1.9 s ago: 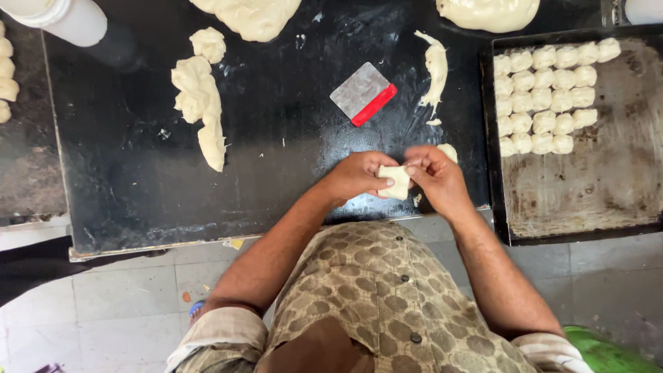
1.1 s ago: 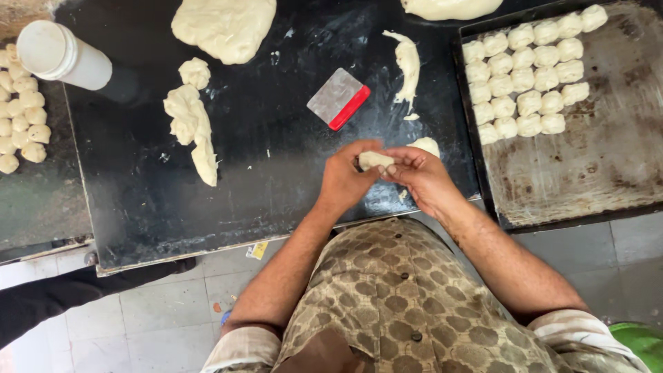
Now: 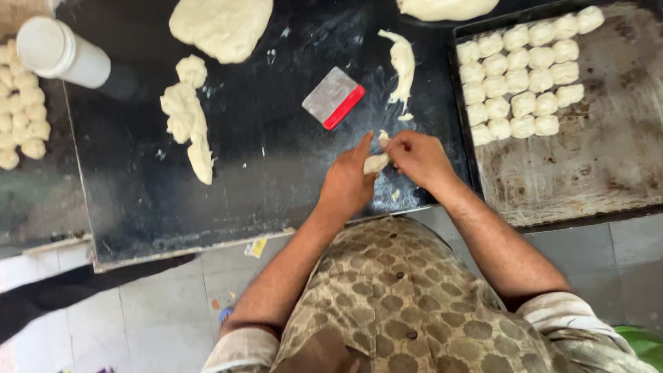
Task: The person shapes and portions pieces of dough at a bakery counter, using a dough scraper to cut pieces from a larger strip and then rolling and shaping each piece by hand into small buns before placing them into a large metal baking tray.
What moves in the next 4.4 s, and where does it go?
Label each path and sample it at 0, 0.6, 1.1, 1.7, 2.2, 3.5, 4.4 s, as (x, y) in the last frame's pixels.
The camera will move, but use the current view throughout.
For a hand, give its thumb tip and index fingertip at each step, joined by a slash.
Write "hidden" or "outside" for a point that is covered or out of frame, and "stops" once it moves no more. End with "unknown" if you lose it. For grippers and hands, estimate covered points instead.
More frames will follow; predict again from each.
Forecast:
small dough piece: (376, 163) (375, 156) (630, 39) (598, 37) stops
small dough piece: (429, 146) (429, 146) (429, 146) (429, 146) (406, 159) (367, 156) (363, 154)
left hand: (375, 176)/(373, 136) (365, 161)/(373, 147) (340, 155)/(343, 149) (348, 149)/(351, 145) (357, 158)/(359, 154) (374, 162)/(375, 150) (368, 167)/(354, 123)
right hand: (387, 147)/(391, 155) (379, 165)/(383, 153) (620, 47)/(653, 33) (595, 45)/(594, 48) (408, 160)/(415, 152) (387, 153)/(374, 145) (405, 122)/(393, 129)

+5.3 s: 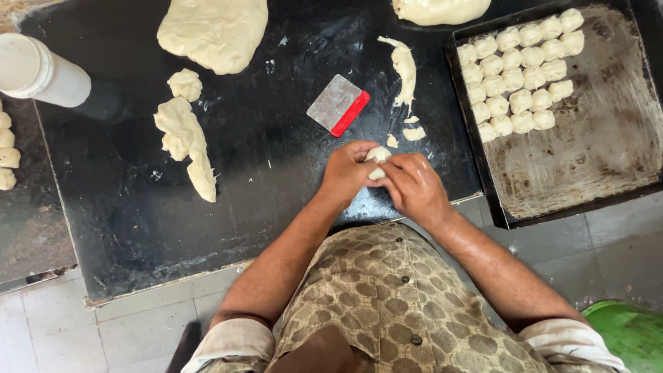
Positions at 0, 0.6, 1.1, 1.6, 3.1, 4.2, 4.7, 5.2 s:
small dough piece: (377, 163) (479, 124) (568, 63) stops
long ragged strip of dough: (178, 128) (178, 128) (178, 128) (178, 128) (223, 108) (279, 98) (329, 138) (308, 200)
left hand: (378, 159)/(379, 148) (377, 163)/(388, 152) (353, 161)/(357, 154) (346, 171)/(347, 164) (257, 117)/(233, 105) (254, 93)/(248, 91) (310, 136)/(317, 122) (286, 206)/(282, 195)
right hand: (382, 180)/(384, 164) (479, 132)/(490, 109) (585, 53)/(591, 54) (422, 150)/(425, 151) (424, 183)/(424, 186) (415, 180)/(415, 183) (391, 156)/(364, 163) (399, 174)/(403, 161)

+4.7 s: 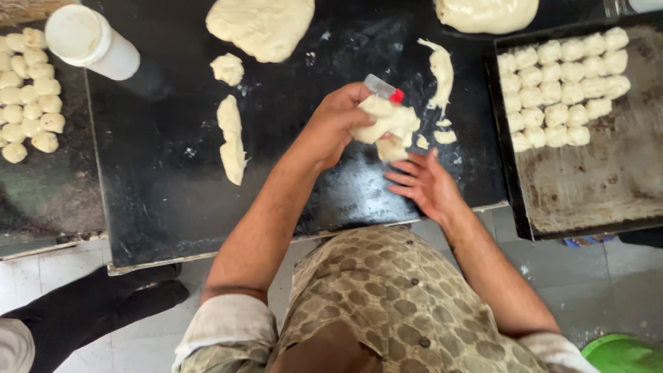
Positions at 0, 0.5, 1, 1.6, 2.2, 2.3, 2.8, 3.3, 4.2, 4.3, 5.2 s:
metal dough scraper with red handle: (383, 91) (383, 91) (383, 91) (383, 91) (383, 91) (383, 91) (383, 91) (375, 88) (404, 161) (413, 159) (493, 137)
long ragged strip of dough: (387, 123) (344, 187) (361, 195) (380, 193) (380, 193) (380, 193) (370, 179) (366, 171) (366, 171) (366, 171) hidden
short flat strip of dough: hidden (434, 182) (441, 189) (458, 196) (466, 183) (467, 180) (447, 156) stops
left hand: (368, 120)/(378, 108) (322, 189)/(320, 179) (329, 197)/(323, 179) (427, 191)/(433, 179) (361, 171)/(357, 160) (343, 179)/(334, 170) (334, 184)/(330, 180) (295, 199)/(285, 197) (303, 179)/(296, 176) (309, 180)/(302, 176) (324, 172)/(310, 167)
right hand: (435, 154)/(406, 158) (438, 174)/(444, 162) (452, 184)/(451, 173) (485, 196)/(488, 188) (468, 205)/(453, 185) (453, 206)/(438, 190) (408, 150)/(400, 142) (385, 92)/(374, 81) (402, 159)/(416, 147) (417, 158)/(423, 141) (487, 131)/(498, 113)

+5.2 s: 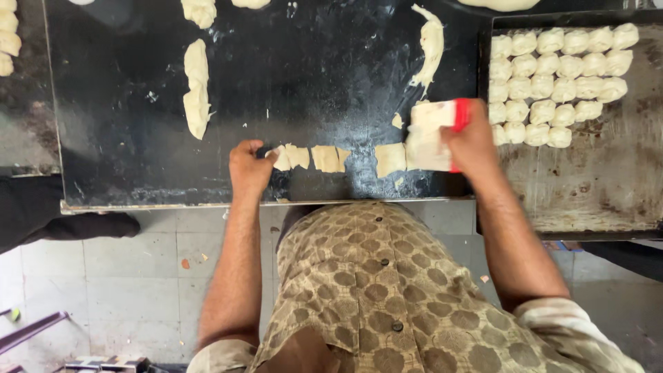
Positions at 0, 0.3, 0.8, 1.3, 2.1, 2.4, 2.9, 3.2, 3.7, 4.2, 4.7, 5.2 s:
metal dough scraper with red handle: (437, 135) (412, 113) (431, 105) (333, 87) (301, 82) stops
small dough piece: (280, 157) (285, 166) (269, 146) (294, 147) (302, 124) (306, 124) (317, 125) (327, 125) (310, 133) (307, 138) (324, 132) (579, 115)
left hand: (274, 153)/(260, 146) (289, 169)/(276, 164) (267, 144)/(264, 130) (294, 148)/(290, 137) (295, 129)/(292, 113) (302, 130)/(301, 114) (320, 135)/(315, 115) (322, 141)/(318, 106) (316, 139)/(325, 130) (308, 142)/(311, 130) (312, 142)/(326, 125) (277, 132)/(280, 123)
right hand: (442, 125)/(455, 106) (414, 110)/(423, 88) (433, 105)/(452, 87) (351, 82)/(355, 66) (346, 105)/(342, 101) (343, 140)/(341, 133) (322, 122)/(328, 118) (332, 124)/(337, 111) (310, 135)/(315, 116) (318, 130)/(313, 122) (321, 139)/(323, 119) (567, 118)/(590, 110)

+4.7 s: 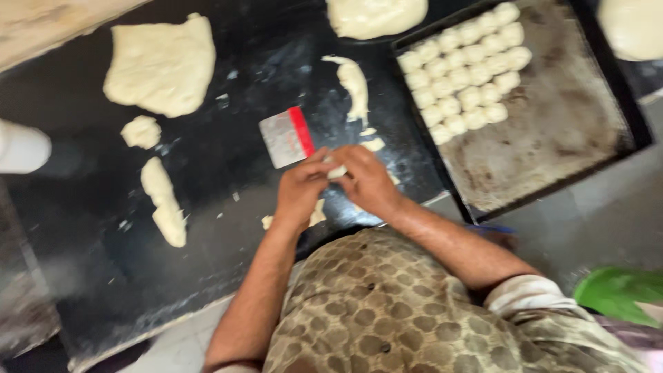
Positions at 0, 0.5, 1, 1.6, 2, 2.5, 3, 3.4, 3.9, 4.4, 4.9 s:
small dough piece: (336, 170) (555, 83) (537, 82) stops
small dough piece: (268, 222) (268, 222) (275, 225) (300, 168) (308, 173) (325, 173) (318, 179) (309, 174) (326, 168) (440, 109) outside
small dough piece: (316, 213) (316, 213) (316, 213) (316, 213) (316, 213) (316, 213) (316, 213) (316, 213) (316, 213) (316, 213) (325, 203)
left hand: (326, 182)/(334, 163) (290, 183)/(290, 175) (280, 211)/(260, 208) (307, 180)/(299, 164) (315, 180)/(307, 166) (328, 180)/(327, 163) (322, 174)/(325, 160) (322, 177)/(313, 155) (323, 167)/(322, 156) (320, 171)/(320, 165) (307, 187)/(307, 185)
right hand: (336, 177)/(334, 159) (545, 88)/(564, 75) (587, 78)/(589, 80) (381, 138)/(384, 128) (376, 131)/(371, 123) (338, 173)/(333, 155) (334, 186)/(322, 181) (331, 165)/(320, 165) (339, 181)/(331, 174) (430, 120)/(438, 106) outside

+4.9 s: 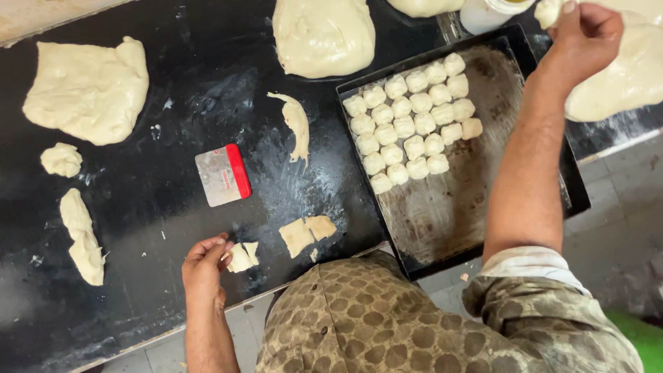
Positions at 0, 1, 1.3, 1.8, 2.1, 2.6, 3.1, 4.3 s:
small dough piece: (550, 11) (448, 69) stops
small dough piece: (241, 257) (214, 236) (213, 238) (234, 231) (239, 235) (222, 250) (246, 243) (256, 238)
left hand: (220, 242)/(221, 239) (216, 238)/(208, 223) (212, 241)/(206, 224) (241, 231)/(237, 220) (247, 240)/(240, 225) (232, 248)/(234, 230) (241, 245)/(238, 235) (254, 240)/(264, 226)
right hand: (568, 3)/(581, 9) (290, 158)/(292, 153) (302, 148)/(301, 149) (249, 234)/(243, 219) (242, 228)/(244, 217) (224, 252)/(217, 236) (248, 244)/(252, 240) (256, 246)/(252, 231)

